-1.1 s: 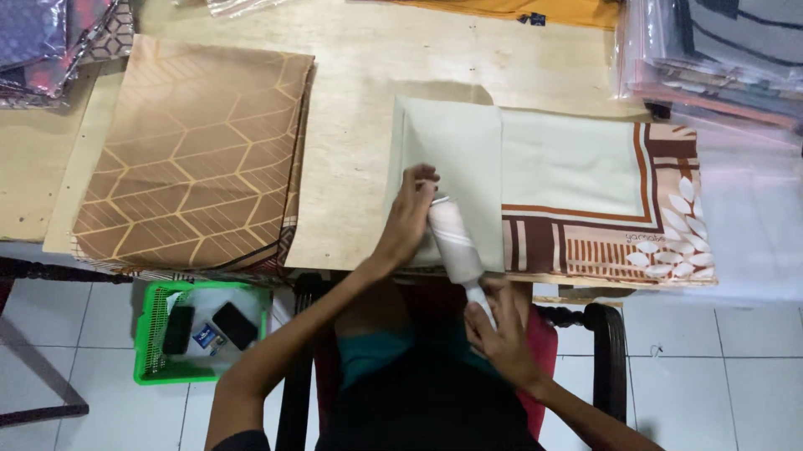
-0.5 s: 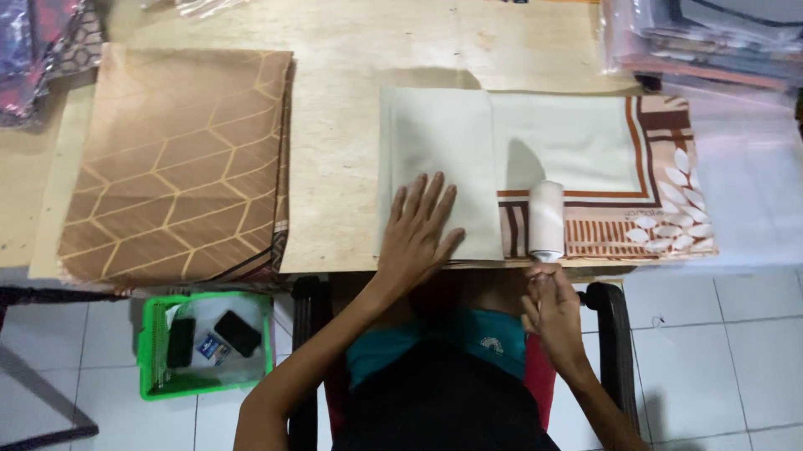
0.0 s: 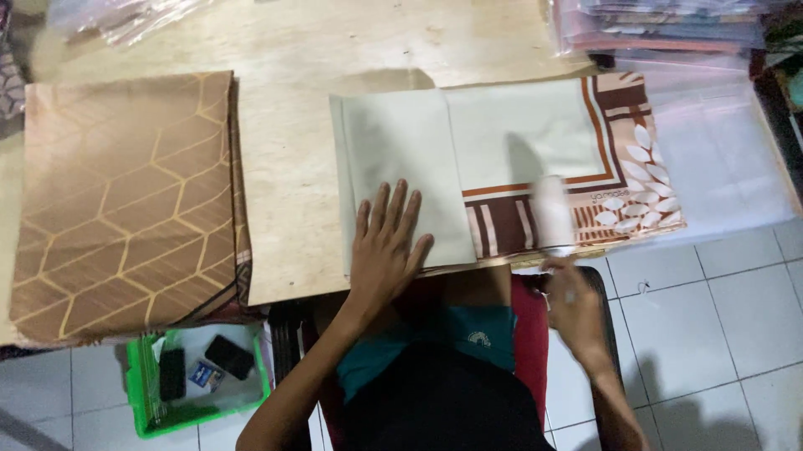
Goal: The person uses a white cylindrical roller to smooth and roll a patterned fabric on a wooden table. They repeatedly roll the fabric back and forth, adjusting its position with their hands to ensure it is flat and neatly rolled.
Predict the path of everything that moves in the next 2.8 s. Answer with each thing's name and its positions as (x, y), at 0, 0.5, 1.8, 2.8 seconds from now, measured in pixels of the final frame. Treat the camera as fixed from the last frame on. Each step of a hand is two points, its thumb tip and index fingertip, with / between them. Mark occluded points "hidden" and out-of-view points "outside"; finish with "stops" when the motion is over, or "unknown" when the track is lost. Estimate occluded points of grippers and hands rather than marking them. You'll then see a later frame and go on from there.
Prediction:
white lint roller: (553, 217) (574, 217) (653, 183) (616, 79)
left hand: (433, 236)/(419, 192) (437, 238)/(422, 190) (485, 224)/(470, 171) (496, 217)/(478, 163)
right hand: (556, 278)/(543, 271) (587, 281)/(573, 269) (649, 242)/(666, 231) (621, 121)/(632, 114)

